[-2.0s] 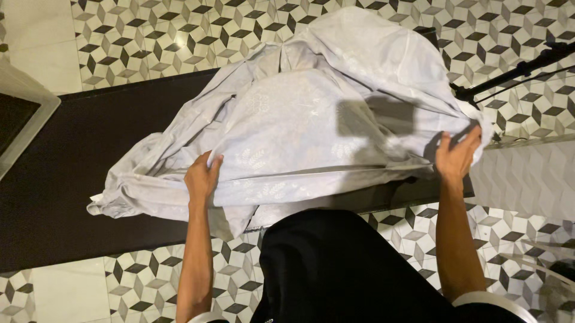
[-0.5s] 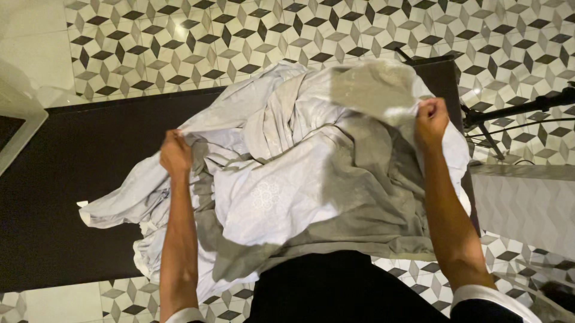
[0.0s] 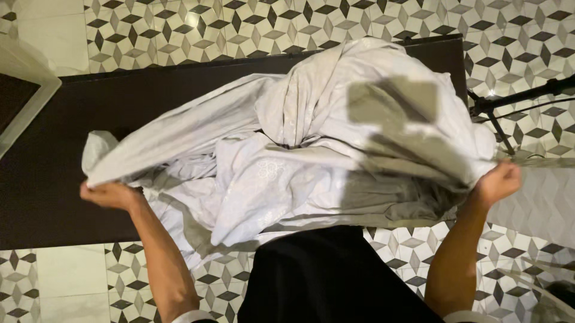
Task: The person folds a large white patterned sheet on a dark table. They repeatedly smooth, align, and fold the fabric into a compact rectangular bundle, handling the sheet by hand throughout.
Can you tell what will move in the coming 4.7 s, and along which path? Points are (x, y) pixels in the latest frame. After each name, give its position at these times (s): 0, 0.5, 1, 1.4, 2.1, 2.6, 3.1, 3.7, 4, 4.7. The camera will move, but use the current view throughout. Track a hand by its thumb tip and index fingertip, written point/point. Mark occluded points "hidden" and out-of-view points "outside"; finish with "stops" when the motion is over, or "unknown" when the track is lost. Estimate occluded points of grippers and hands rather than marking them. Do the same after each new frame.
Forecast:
white patterned fitted sheet: (296, 148) (296, 155) (297, 167) (295, 164) (296, 168) (295, 184) (298, 145) (302, 153) (295, 168) (289, 187)
left hand: (89, 180)/(90, 178) (144, 174)/(127, 162) (292, 146)/(284, 139) (286, 170)/(281, 144) (239, 158)/(237, 148) (197, 158)/(188, 151) (265, 122)/(255, 93) (172, 179)/(162, 155) (149, 178)/(115, 165) (245, 263)/(247, 252)
right hand: (510, 156)/(501, 164) (486, 144)/(498, 142) (322, 124)/(303, 95) (330, 143)/(328, 128) (379, 182)/(376, 160) (429, 149)/(427, 138) (434, 78)/(447, 49) (462, 218)/(484, 227) (421, 228)/(444, 233) (505, 275)/(498, 264)

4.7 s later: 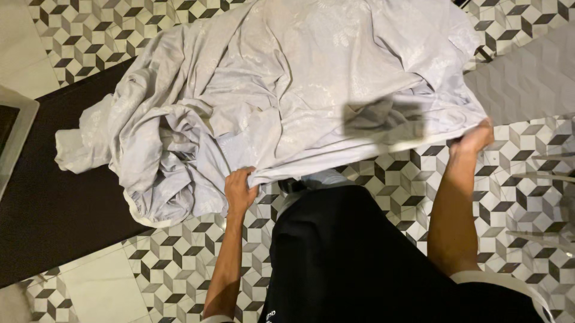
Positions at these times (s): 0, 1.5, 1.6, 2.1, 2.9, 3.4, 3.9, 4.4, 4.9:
white patterned fitted sheet: (274, 103) (307, 101) (303, 102) (306, 94) (311, 80) (328, 63) (318, 62) (301, 81) (302, 72)
left hand: (257, 182)/(255, 171) (302, 153)/(298, 151) (296, 158)/(292, 156) (345, 108)/(322, 96) (317, 116)/(310, 123) (328, 81)/(318, 89) (384, 38)/(384, 12) (364, 72)/(365, 64) (385, 42)/(398, 13)
right hand: (488, 118)/(481, 113) (517, 116)/(522, 114) (506, 104)/(510, 102) (462, 75)/(461, 79) (449, 0)/outside (441, 3)/(442, 1) (393, 79)/(387, 80) (398, 43)/(402, 60) (400, 77)/(390, 73)

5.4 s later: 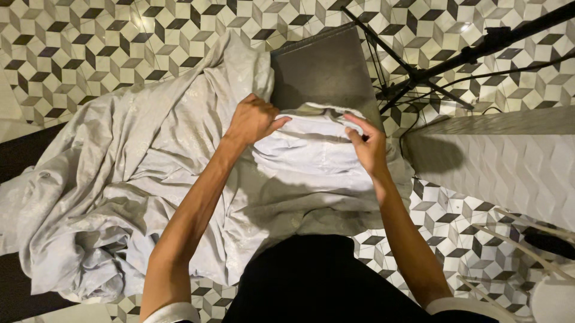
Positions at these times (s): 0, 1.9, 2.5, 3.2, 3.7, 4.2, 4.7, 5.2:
white patterned fitted sheet: (202, 179) (231, 158) (225, 170) (215, 164) (223, 170) (233, 165) (249, 172) (255, 162)
right hand: (347, 132)/(346, 116) (417, 19)/(421, 17) (428, 15)/(418, 13) (370, 58)/(376, 54) (390, 111)/(391, 113) (403, 124)/(402, 125) (420, 126)/(418, 131) (405, 168)/(415, 162)

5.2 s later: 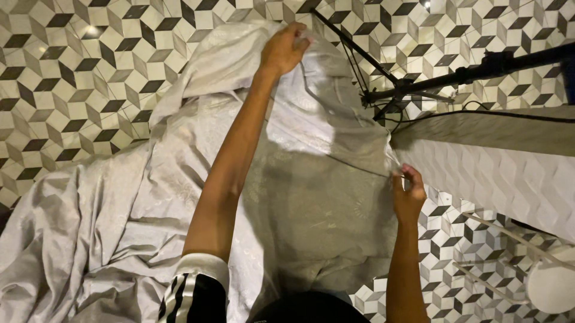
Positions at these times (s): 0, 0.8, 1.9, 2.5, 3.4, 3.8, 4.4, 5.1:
white patterned fitted sheet: (238, 193) (240, 194) (213, 177) (200, 184) (204, 225) (209, 222) (213, 245) (211, 232)
left hand: (310, 41)/(302, 24) (329, 60)/(322, 33) (299, 36)/(298, 35) (311, 127)/(309, 103) (280, 266)/(252, 246) (267, 282)/(244, 272) (190, 292)/(185, 290) (187, 301)/(188, 299)
right hand: (395, 175)/(404, 166) (411, 200)/(412, 199) (405, 232)/(394, 228) (405, 224)/(400, 223) (377, 219)/(372, 220) (413, 219)/(408, 220) (369, 235)/(388, 221) (343, 243)/(340, 235)

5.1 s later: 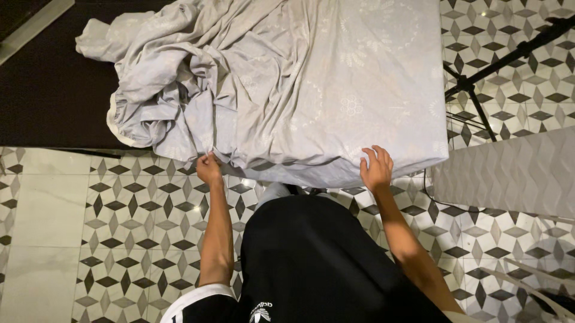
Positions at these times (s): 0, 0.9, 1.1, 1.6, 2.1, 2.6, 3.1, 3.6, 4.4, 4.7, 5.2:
white patterned fitted sheet: (274, 90) (281, 97) (280, 95) (271, 100) (268, 92) (265, 87) (242, 92) (245, 82) (203, 86) (204, 85) (208, 86)
left hand: (209, 149)/(207, 153) (185, 138)/(156, 138) (187, 144)/(171, 143) (67, 199)/(52, 201) (184, 150)/(157, 157) (130, 169)/(130, 175) (100, 181)/(81, 176) (127, 144)/(119, 144) (101, 108)/(77, 95) (127, 121)/(111, 104) (141, 134)/(144, 135)
right hand: (362, 160)/(364, 151) (301, 145)/(305, 134) (288, 145)/(296, 134) (296, 139)/(300, 136) (295, 135)/(300, 132) (300, 135)/(303, 135) (284, 127)/(293, 115) (282, 124)/(287, 117) (235, 94)/(240, 71) (179, 89)/(165, 58) (218, 119)/(214, 109)

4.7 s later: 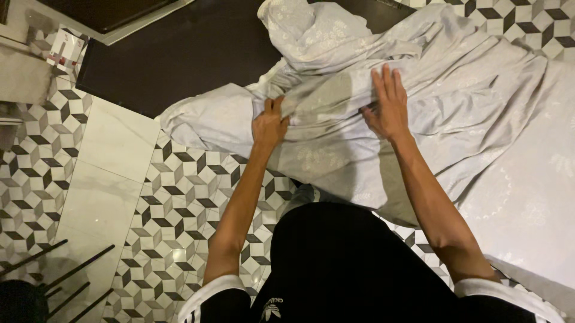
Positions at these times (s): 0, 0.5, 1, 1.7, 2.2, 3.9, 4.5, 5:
white patterned fitted sheet: (404, 126) (404, 127) (426, 137) (436, 148) (406, 131) (316, 108) (350, 131) (401, 147)
left hand: (290, 120)/(282, 96) (311, 150)/(305, 146) (296, 130)/(287, 123) (280, 142)/(276, 139) (227, 137)/(227, 130) (128, 135)/(109, 126) (294, 140)/(291, 117) (370, 122)/(372, 98)
right hand: (365, 112)/(375, 76) (385, 156)/(386, 144) (391, 140)/(393, 140) (382, 94)/(388, 95) (525, 22)/outside unknown

